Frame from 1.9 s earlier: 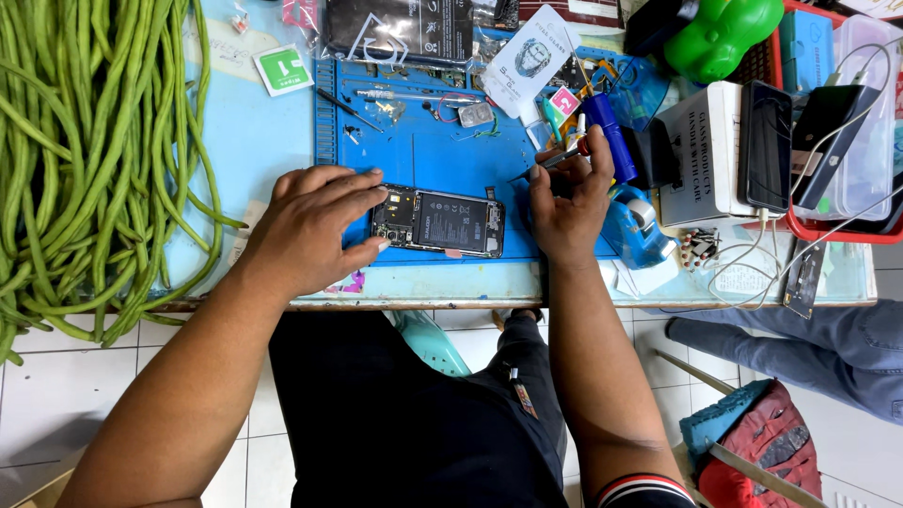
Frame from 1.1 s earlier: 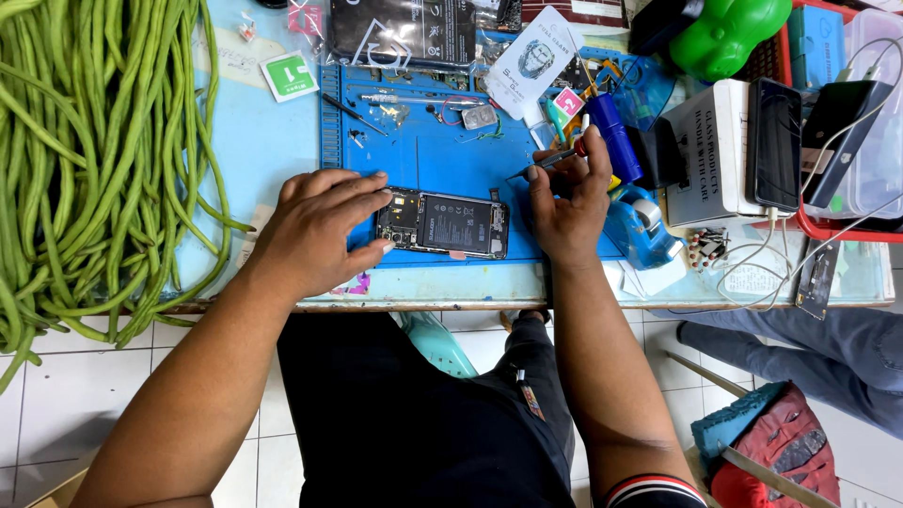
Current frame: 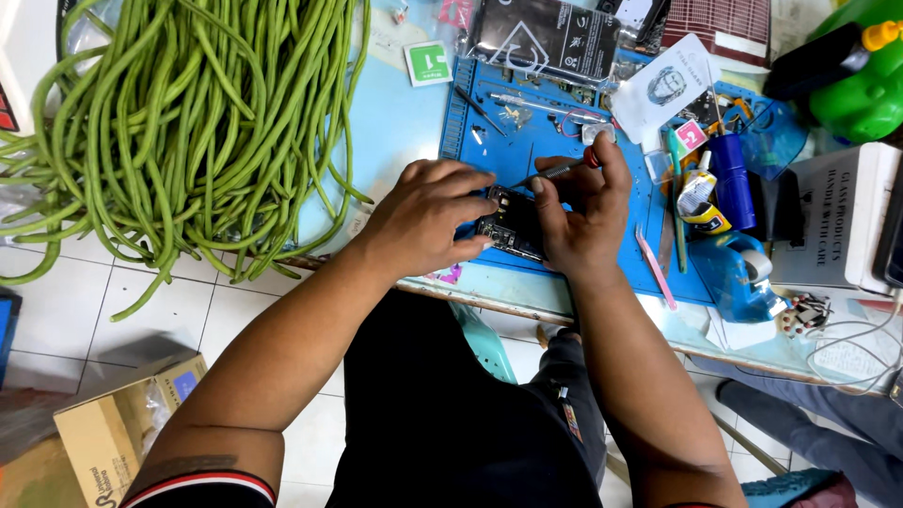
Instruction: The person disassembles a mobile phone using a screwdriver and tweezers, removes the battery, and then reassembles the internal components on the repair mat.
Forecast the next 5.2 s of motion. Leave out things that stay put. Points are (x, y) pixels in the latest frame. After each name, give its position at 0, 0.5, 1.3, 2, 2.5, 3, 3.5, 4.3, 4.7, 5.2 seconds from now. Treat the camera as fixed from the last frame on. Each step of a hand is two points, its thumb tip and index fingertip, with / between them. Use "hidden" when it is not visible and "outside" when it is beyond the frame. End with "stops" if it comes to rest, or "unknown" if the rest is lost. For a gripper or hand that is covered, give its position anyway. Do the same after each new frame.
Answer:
precision screwdriver with red cap: (556, 171) (530, 174) (505, 177) (623, 190) (701, 199) (691, 196) (681, 196) (723, 226) (715, 289) (716, 290)
left hand: (482, 246)/(488, 213) (481, 245)/(488, 208) (480, 243)/(488, 206) (479, 246)/(486, 211) (475, 251)/(486, 211) (477, 249)/(485, 209) (475, 251)/(484, 210) (492, 230)/(499, 204) (634, 194)/(636, 198) (632, 189)/(629, 186)
right hand: (541, 187)/(606, 140) (520, 183)/(561, 136) (507, 166)/(504, 141) (489, 167)/(493, 126) (662, 190)/(758, 164) (669, 198)/(756, 170) (661, 198)/(742, 167) (696, 221)/(797, 218) (686, 278)/(787, 294) (681, 279)/(781, 293)

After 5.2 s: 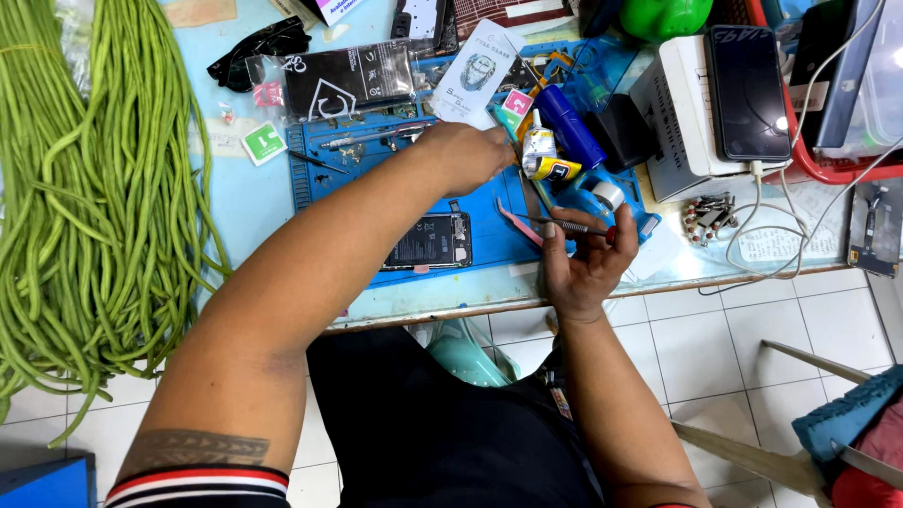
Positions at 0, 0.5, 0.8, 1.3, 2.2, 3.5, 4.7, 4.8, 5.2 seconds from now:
precision screwdriver with red cap: (576, 227) (577, 223) (580, 225) (592, 229) (438, 157) (405, 208) (356, 224) (349, 230) (345, 233)
left hand: (492, 166)/(493, 164) (488, 177)/(491, 179) (507, 172)/(501, 167) (413, 139)/(407, 136) (384, 165)/(378, 154) (368, 234)/(385, 221) (357, 235)/(384, 215) (353, 233)/(382, 216) (353, 225)/(375, 215)
right hand: (549, 230)/(623, 207) (553, 226)/(627, 200) (558, 226)/(632, 202) (564, 226)/(640, 208) (426, 162)/(475, 130) (416, 226)/(402, 165) (372, 228)/(344, 199) (366, 225)/(348, 208) (355, 224)/(341, 204)

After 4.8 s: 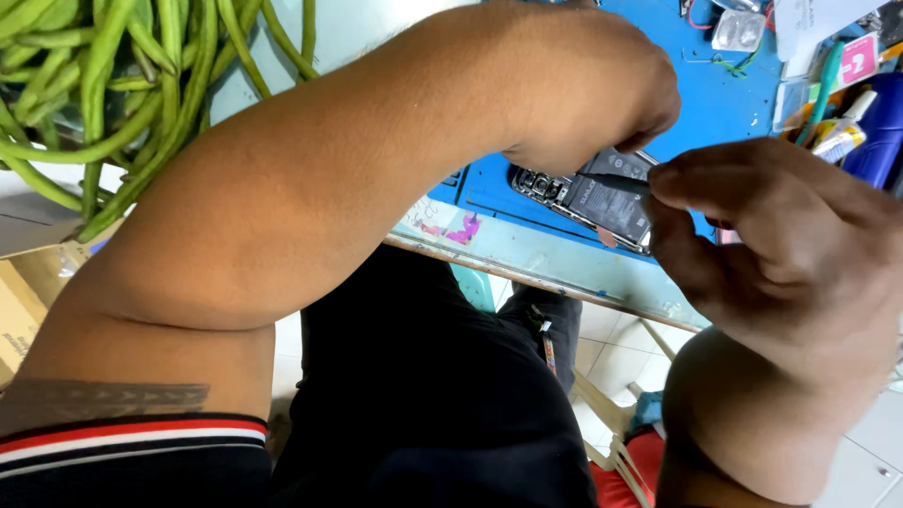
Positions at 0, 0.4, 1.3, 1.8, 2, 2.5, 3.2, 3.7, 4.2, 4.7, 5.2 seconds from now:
precision screwdriver with red cap: (628, 183) (620, 184) (664, 190) (803, 254) (832, 222) (809, 225) (812, 218) (842, 255) (854, 251) (849, 277) (669, 280)
left hand: (553, 140)/(610, 143) (568, 131)/(610, 140) (583, 144)/(630, 144) (570, 170)/(587, 158) (625, 115)/(637, 116) (693, 76)/(663, 57) (676, 71)/(662, 58) (746, 132)/(736, 133) (741, 131)/(736, 122) (665, 82)/(663, 62) (510, 202)/(505, 167)
right hand: (660, 195)/(684, 164) (652, 186)/(666, 140) (667, 183)/(730, 143) (749, 235)/(902, 270) (799, 211)/outside (777, 213)/(882, 234) (779, 207)/(888, 227) (819, 228)/outside (833, 229)/outside (827, 244)/outside (645, 267)/(826, 308)

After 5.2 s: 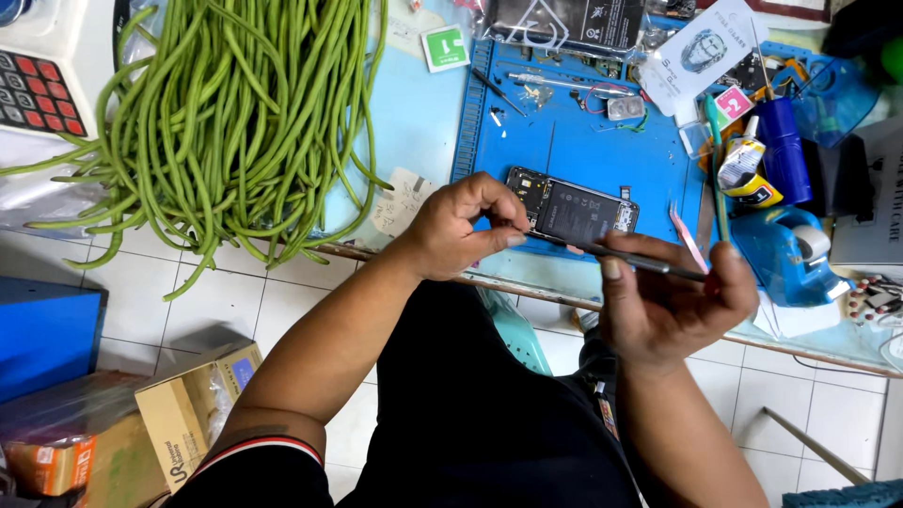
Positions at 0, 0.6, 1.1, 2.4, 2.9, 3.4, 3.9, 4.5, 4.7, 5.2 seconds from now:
precision screwdriver with red cap: (628, 258) (609, 259) (590, 254) (625, 232) (590, 226) (576, 220) stops
left hand: (518, 238)/(506, 214) (522, 242)/(507, 223) (522, 234)/(506, 221) (511, 218)/(536, 201) (505, 206)/(531, 199) (498, 207)/(506, 216) (496, 207)/(509, 213) (505, 221)/(513, 212) stops
right hand: (615, 257)/(724, 245) (587, 257)/(686, 244) (571, 256)/(642, 250) (602, 238)/(669, 211) (572, 234)/(627, 202) (555, 229)/(604, 195) stops

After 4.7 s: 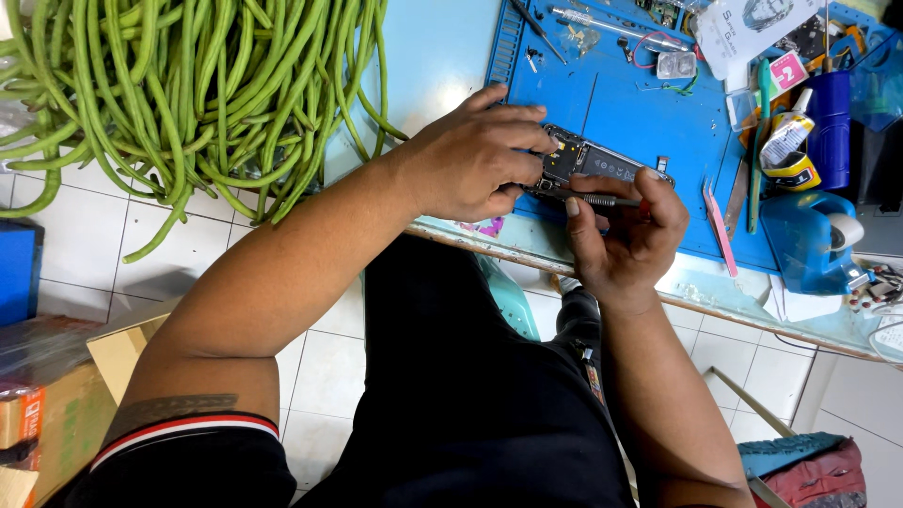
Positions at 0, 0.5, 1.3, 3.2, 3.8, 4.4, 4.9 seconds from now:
left hand: (513, 197)/(525, 186) (517, 191)/(523, 185) (514, 193)/(507, 193) (536, 138)/(533, 138) (459, 140)/(460, 128) (527, 168)/(531, 156) (547, 177)/(543, 155)
right hand: (572, 205)/(643, 175) (574, 206)/(644, 177) (573, 203)/(645, 172) (618, 226)/(681, 198) (626, 221)/(718, 192) (633, 231)/(761, 208) (625, 219)/(746, 199)

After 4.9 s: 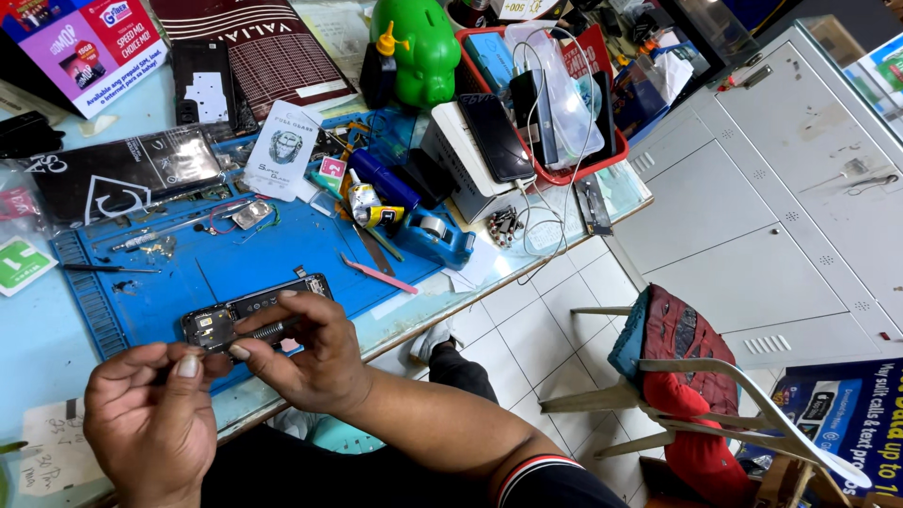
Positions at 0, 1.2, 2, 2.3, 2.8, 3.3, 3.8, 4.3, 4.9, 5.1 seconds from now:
precision screwdriver with red cap: hidden (255, 341) (173, 352) (155, 364) hidden hidden hidden hidden hidden hidden
left hand: (187, 366)/(163, 359) (183, 377)/(207, 369) (181, 371)/(206, 365) (179, 369)/(204, 364) (183, 376)/(195, 373) (204, 401)/(227, 367) (220, 401)/(237, 362) (225, 402)/(240, 357) (233, 404)/(242, 357) (227, 403)/(241, 349)
right hand: (244, 355)/(281, 295) (250, 351)/(253, 308) (189, 350)/(168, 337) (177, 363)/(149, 352) (179, 356)/(154, 346) (177, 371)/(129, 359) (200, 353)/(148, 342) (182, 361)/(144, 354) (175, 366)/(145, 357) (192, 359)/(137, 343)

